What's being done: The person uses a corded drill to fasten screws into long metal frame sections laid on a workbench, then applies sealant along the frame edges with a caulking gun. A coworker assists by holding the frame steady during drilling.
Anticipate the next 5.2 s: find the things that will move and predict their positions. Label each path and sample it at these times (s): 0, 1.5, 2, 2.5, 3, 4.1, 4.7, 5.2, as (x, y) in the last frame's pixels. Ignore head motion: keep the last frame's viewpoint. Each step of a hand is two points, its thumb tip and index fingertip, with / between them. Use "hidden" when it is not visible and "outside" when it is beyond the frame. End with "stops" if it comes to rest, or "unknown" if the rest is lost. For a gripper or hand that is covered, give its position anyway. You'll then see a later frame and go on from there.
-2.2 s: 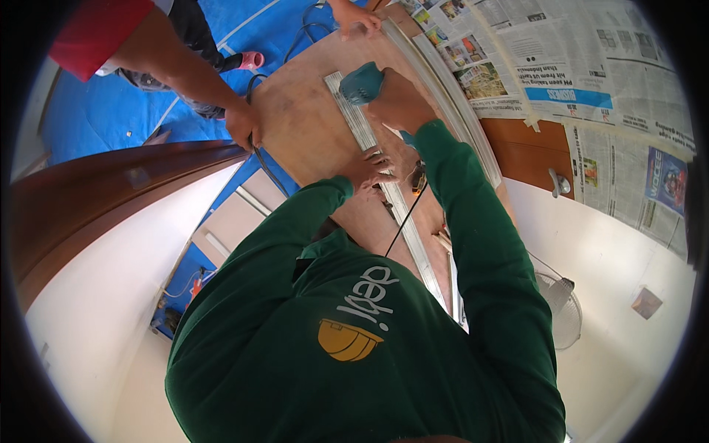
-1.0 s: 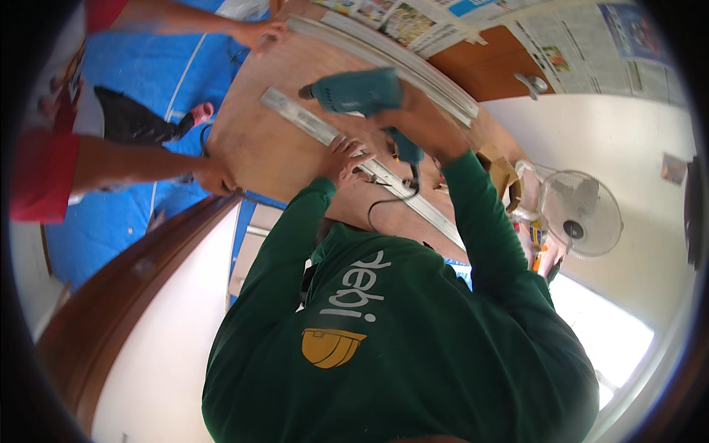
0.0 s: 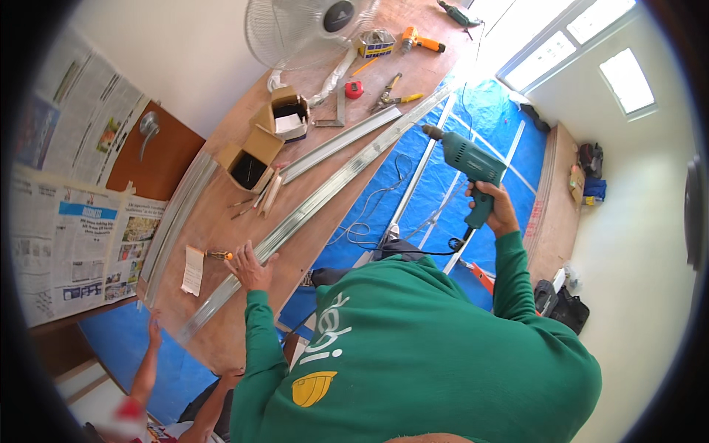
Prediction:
teal corded drill: (471, 158) (263, 213) stops
long metal frame section: (332, 186) (342, 173) (382, 166) (371, 120) (360, 125) (391, 113) (404, 91) (425, 65)
left hand: (276, 256)/(247, 241) (207, 291)/(200, 270) (216, 311)/(205, 292) (362, 164)/(343, 131) (366, 140)/(347, 123) (375, 193)/(361, 175) (379, 175)/(369, 166) (449, 176)/(440, 180)
right hand: (478, 183)/(472, 176) (270, 216)/(267, 217) (402, 158)/(381, 146) (408, 104)/(370, 111) (458, 88)/(430, 96) (520, 97)/(513, 112) (476, 56)/(478, 56) outside

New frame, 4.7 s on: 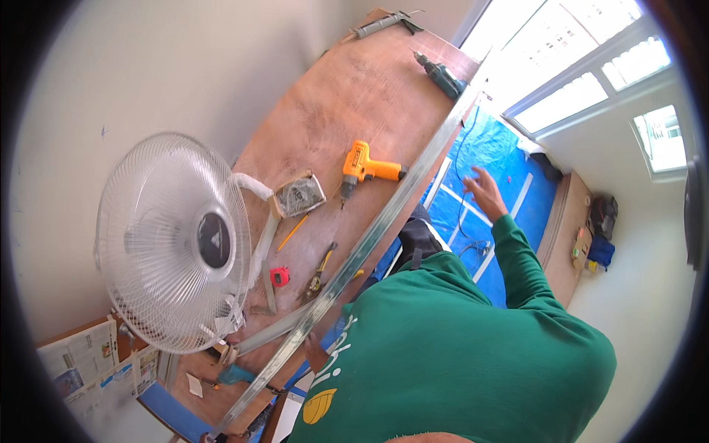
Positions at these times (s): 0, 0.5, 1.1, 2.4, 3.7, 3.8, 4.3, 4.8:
long metal frame section: (338, 282) (371, 237) (371, 237) (371, 237) (347, 233) (350, 229) stops
caulking gun: (382, 23) (384, 27) (385, 24) (513, 176) (515, 88) (515, 86) (512, 83) (513, 77)
left hand: (327, 331)/(316, 323) (393, 344)/(385, 343) (407, 263)/(396, 263) (453, 138)/(475, 147) (434, 145)/(419, 125) stops
right hand: (464, 179)/(471, 167) (371, 37)/(361, 21) (376, 31)/(359, 25) (533, 211)/(525, 196) (532, 111)/(532, 108) (532, 111)/(532, 108) (532, 106)/(531, 104) (532, 99)/(532, 97)

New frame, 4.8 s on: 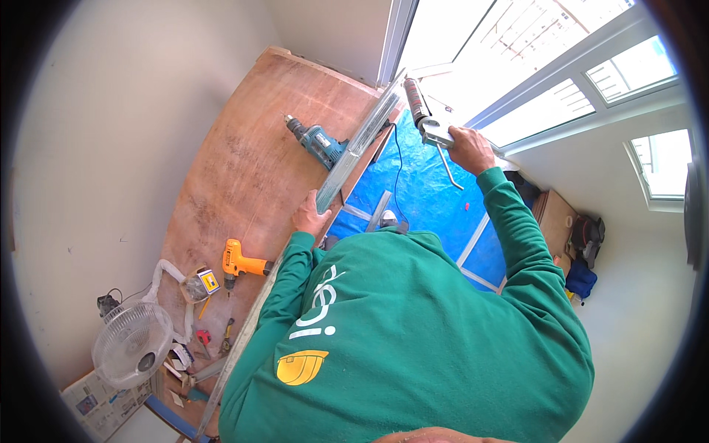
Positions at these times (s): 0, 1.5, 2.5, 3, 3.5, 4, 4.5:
long metal frame section: (264, 295) (260, 296) (258, 306) (258, 309) (256, 308) (256, 299) (250, 300)
caulking gun: (423, 114) (423, 132) (416, 157) (409, 177) (405, 177) (406, 194) (397, 198)
left hand: (331, 211)/(315, 190) (327, 212)/(311, 189) (328, 212)/(313, 189) (331, 210)/(315, 187) (325, 214)/(308, 189) (308, 266)/(282, 256) (308, 319)/(286, 318)
right hand: (453, 143)/(453, 140) (454, 162)/(455, 157) (449, 190)/(449, 184) (449, 210)/(450, 203) (447, 208)/(447, 201) (453, 216)/(451, 208) (442, 221)/(443, 214)

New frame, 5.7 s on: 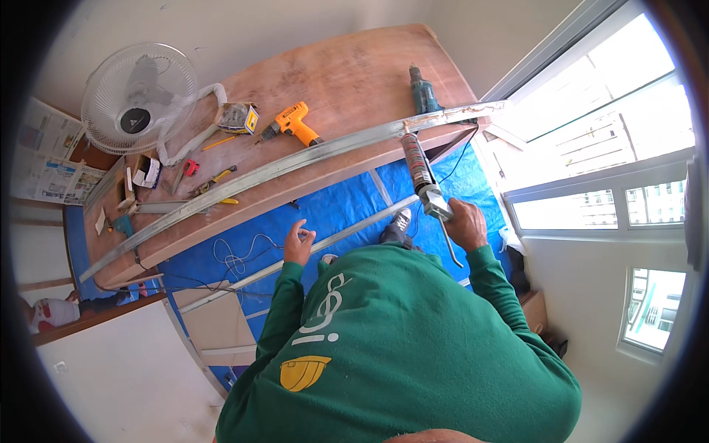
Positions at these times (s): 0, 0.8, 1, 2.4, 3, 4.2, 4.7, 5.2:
caulking gun: (421, 175) (406, 188) (394, 190) (322, 215) (303, 215) (316, 73) (312, 66) (312, 66)
left hand: (315, 231)/(306, 220) (416, 181)/(416, 189) (405, 183)/(405, 190) (334, 199)/(343, 204) (318, 200)/(327, 202) (285, 251)/(274, 257) (362, 302)/(360, 309) (340, 299)/(338, 295)
right hand: (445, 215)/(450, 212) (433, 228)/(433, 217) (427, 229)/(426, 216) (383, 230)/(380, 223) (368, 224)/(360, 216) (349, 82)/(341, 80) (357, 79)/(343, 62) (270, 194)/(255, 185)

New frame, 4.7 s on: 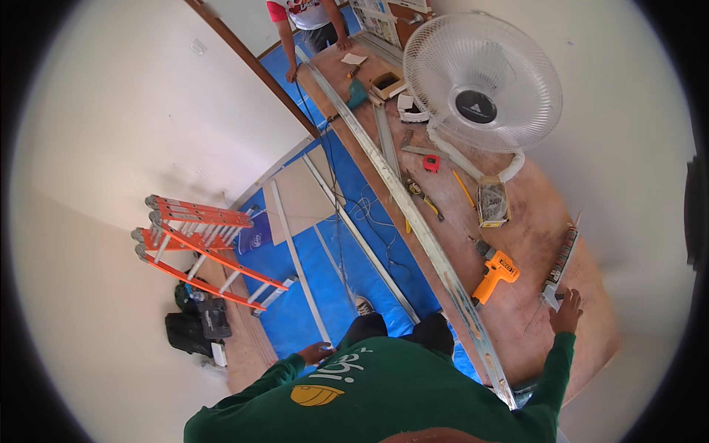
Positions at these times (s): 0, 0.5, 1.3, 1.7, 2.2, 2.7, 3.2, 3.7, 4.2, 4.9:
white rectangular box: (218, 354) (218, 354) (218, 354) (218, 354) (218, 354) (218, 354) (218, 354) (218, 354) (221, 359) (230, 364)
left hand: (335, 350)/(330, 345) (337, 327)/(342, 322) (332, 319)/(341, 319) (339, 323)/(351, 327) (322, 350)/(325, 348) (252, 363)/(268, 365) (223, 358)/(242, 359) (236, 371)/(244, 371) (224, 365)/(228, 362) (236, 348)/(234, 348)
right hand: (553, 309)/(569, 289) (417, 275)/(424, 256) (377, 276)/(380, 267) (395, 268)/(394, 267) (367, 256)/(369, 255) (287, 279)/(292, 278) (249, 322)/(250, 315) (241, 322)/(240, 313) (241, 324)/(240, 315) (242, 330)/(243, 319)

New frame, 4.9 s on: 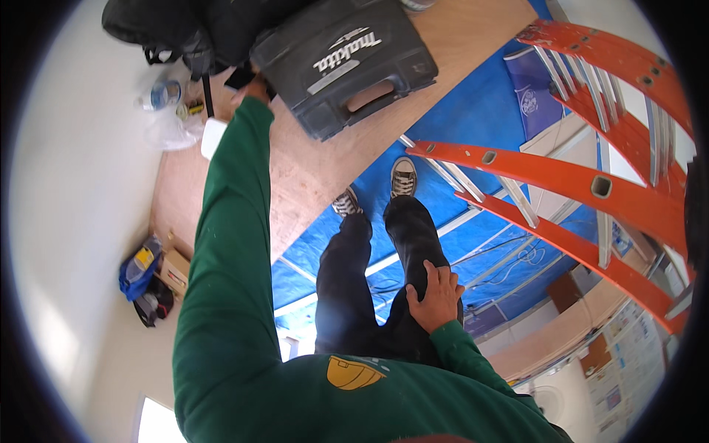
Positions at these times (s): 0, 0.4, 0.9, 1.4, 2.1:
black smartphone: (261, 84) (264, 181) (519, 395) (554, 400) (553, 401)
left hand: (263, 100)/(254, 85) (266, 167)/(261, 154) (527, 373)/(523, 359) (567, 390)/(562, 382) (555, 394)/(551, 385)
right hand: (411, 290)/(428, 263) (376, 302)/(392, 281) (510, 391)/(528, 377) (536, 402)/(549, 392) (558, 391)/(562, 383)

